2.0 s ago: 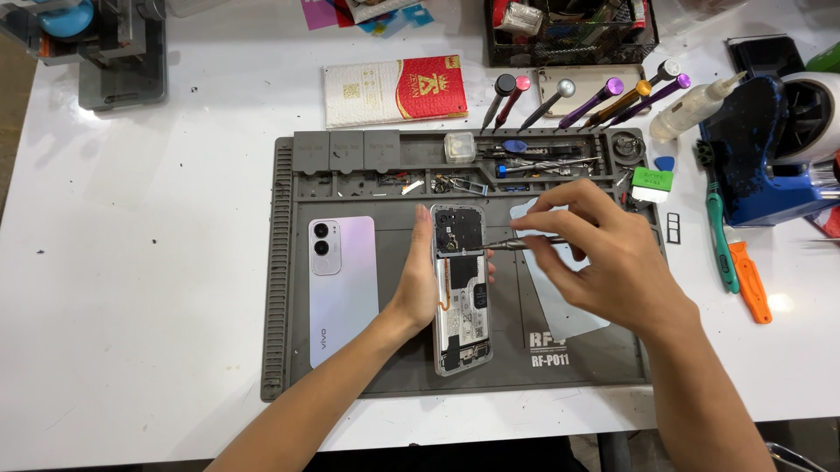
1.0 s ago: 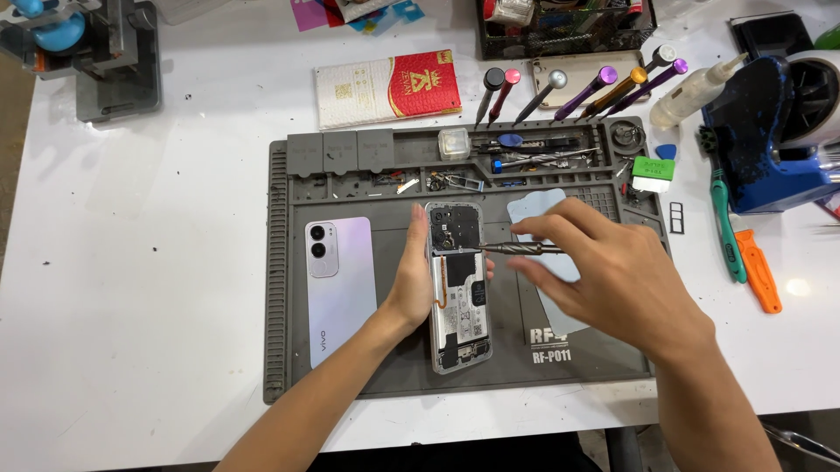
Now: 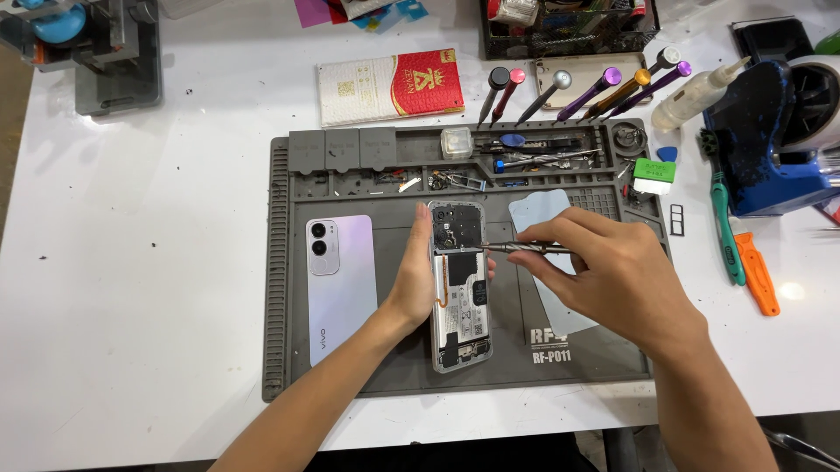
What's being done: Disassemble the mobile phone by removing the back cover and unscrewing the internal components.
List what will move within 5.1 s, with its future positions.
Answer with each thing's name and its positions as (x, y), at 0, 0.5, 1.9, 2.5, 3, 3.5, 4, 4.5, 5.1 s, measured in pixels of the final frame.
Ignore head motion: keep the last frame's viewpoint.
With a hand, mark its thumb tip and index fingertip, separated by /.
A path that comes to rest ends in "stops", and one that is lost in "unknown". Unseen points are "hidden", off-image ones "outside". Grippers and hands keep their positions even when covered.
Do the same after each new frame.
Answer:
opened smartphone with exposed internals: (461, 286) (459, 286) (460, 290) (455, 291) (443, 292) (449, 286) (457, 287) stops
gray metal precision screwdriver: (538, 248) (576, 218) (539, 241) (549, 246) (539, 246) (528, 243) (534, 243) (548, 247) (550, 238)
left hand: (418, 206)/(490, 249) (422, 208)/(486, 236) (422, 206)/(481, 236) (414, 216)/(479, 243) (405, 213)/(471, 246) (415, 202)/(472, 232) (422, 206)/(480, 238) (422, 210)/(483, 234) (420, 210)/(486, 235)
right hand: (512, 260)/(525, 240) (551, 227)/(561, 210) (537, 239)/(553, 231) (542, 236)/(560, 246) (537, 228)/(560, 251) (521, 251)/(539, 236) (540, 242)/(560, 240) (536, 249)/(552, 243) (531, 253)/(550, 236)

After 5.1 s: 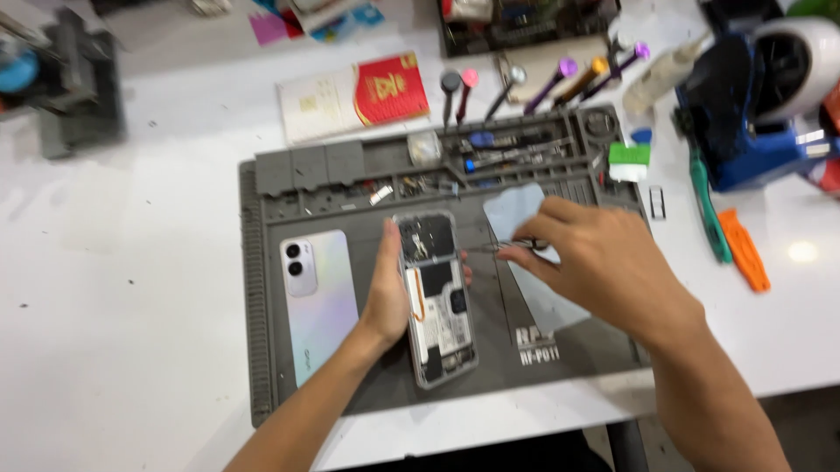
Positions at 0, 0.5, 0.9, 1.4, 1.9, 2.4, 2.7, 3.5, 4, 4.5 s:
opened smartphone with exposed internals: (436, 299) (432, 303) (433, 306) (436, 305) (442, 309) (440, 311) stops
gray metal precision screwdriver: (518, 244) (538, 232) (527, 240) (548, 240) (545, 227) (533, 235) (527, 234) stops
left hand: (387, 226)/(460, 244) (385, 230)/(456, 247) (394, 238)/(461, 236) (394, 233)/(467, 248) (402, 238)/(475, 248) (400, 238)/(473, 255) (397, 236)/(454, 235) (394, 231)/(448, 221) stops
right hand: (501, 261)/(520, 241) (519, 243)/(527, 227) (514, 250)/(523, 234) (524, 253)/(534, 235) (527, 238)/(544, 222) (516, 240)/(530, 230) (507, 242)/(521, 231) (515, 251)/(513, 222) (506, 251)/(513, 215) (506, 245)/(511, 238)

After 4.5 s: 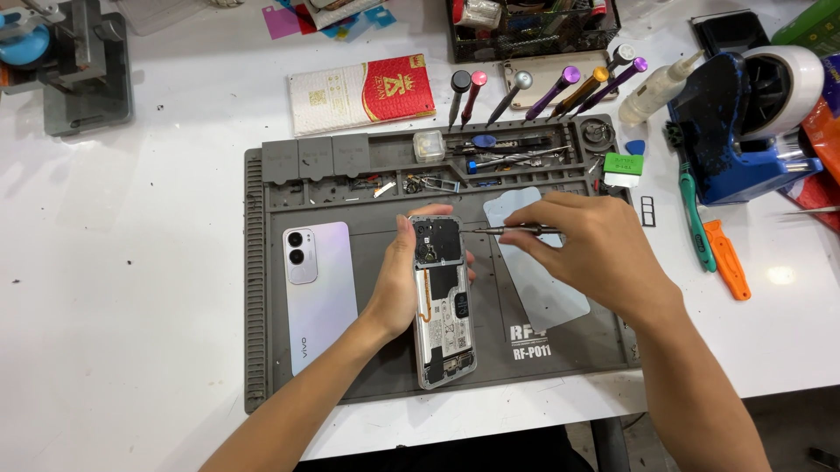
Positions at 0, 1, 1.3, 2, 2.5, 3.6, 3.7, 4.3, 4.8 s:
gray metal precision screwdriver: (528, 229) (524, 230) (541, 230) (547, 236) (531, 226) (531, 230) stops
right hand: (508, 235)/(513, 229) (510, 239)/(516, 224) (527, 238)/(528, 218) (528, 243)/(524, 214) (513, 227)/(518, 211) (525, 241)/(531, 220) (526, 243)/(532, 216) (522, 238)/(529, 224) (515, 245)/(517, 225)

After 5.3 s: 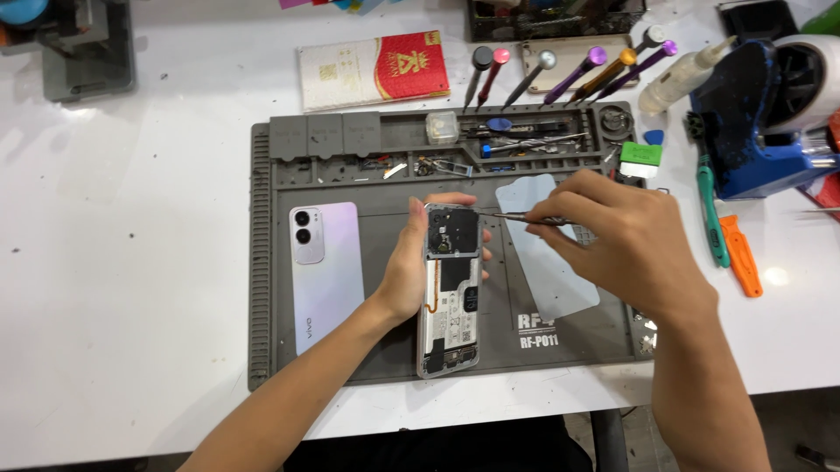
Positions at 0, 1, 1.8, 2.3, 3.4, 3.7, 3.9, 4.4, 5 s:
gray metal precision screwdriver: (541, 219) (563, 222) (530, 217) (530, 222) (536, 216) (541, 213) (541, 211) stops
left hand: (415, 201)/(473, 206) (409, 198)/(477, 201) (416, 202)/(481, 208) (423, 204)/(485, 212) stops
right hand: (527, 222)/(532, 219) (542, 223)/(558, 218) (514, 215)/(526, 216) (519, 218)/(528, 219) (548, 199)/(527, 166) (527, 222)/(548, 188) (526, 217)/(545, 221) (537, 211)/(556, 206) (534, 218)/(548, 189)

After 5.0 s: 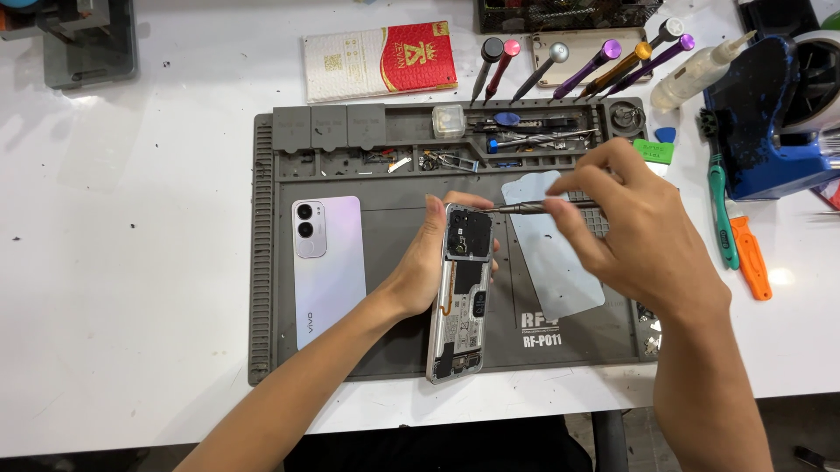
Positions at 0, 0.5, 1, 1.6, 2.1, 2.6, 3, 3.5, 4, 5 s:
gray metal precision screwdriver: (541, 207) (544, 212) (561, 208) (559, 232) (536, 219) (535, 215) (534, 216) (531, 219) (524, 217) (526, 213)
right hand: (539, 217)/(554, 186) (542, 224)/(554, 205) (547, 216)/(563, 199) (549, 238)/(556, 223) (522, 223)/(538, 214) (521, 217)/(539, 212) (518, 221)/(536, 214) (550, 205)/(548, 218) (532, 219)/(529, 212) (531, 209)/(542, 211)

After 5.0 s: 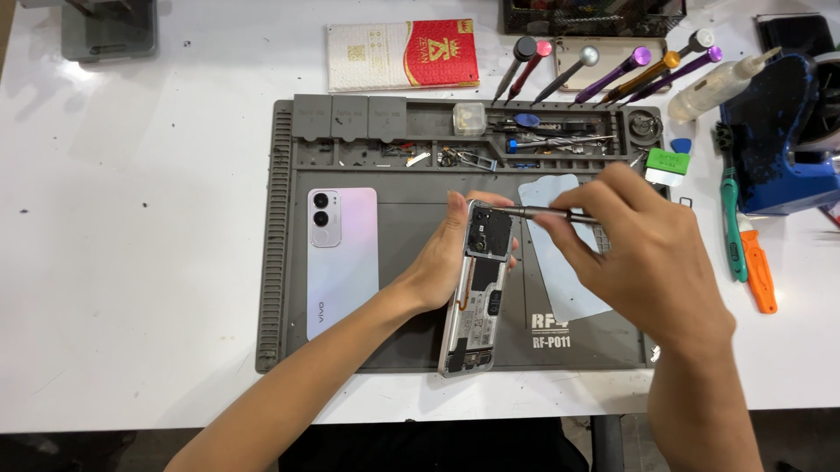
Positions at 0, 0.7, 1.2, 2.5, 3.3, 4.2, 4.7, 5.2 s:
opened smartphone with exposed internals: (476, 287) (477, 287) (477, 287) (471, 283) (473, 280) (417, 240) (431, 251) (466, 264)
gray metal precision screwdriver: (551, 214) (554, 219) (553, 216) (594, 212) (637, 182) (537, 266) (549, 261) (682, 201)
left hand: (453, 194)/(513, 211) (456, 193)/(514, 211) (455, 194)/(513, 210) (444, 187)/(503, 202) (442, 185)/(502, 196) (362, 143)/(432, 143) (379, 154)/(450, 157) (425, 174)/(477, 179)
right hand: (557, 210)/(568, 212) (544, 227)/(549, 189) (551, 212)/(554, 179) (583, 215)/(596, 205) (644, 175)/(656, 185) (491, 254)/(476, 188) (514, 239)/(512, 172) (604, 192)/(566, 161)

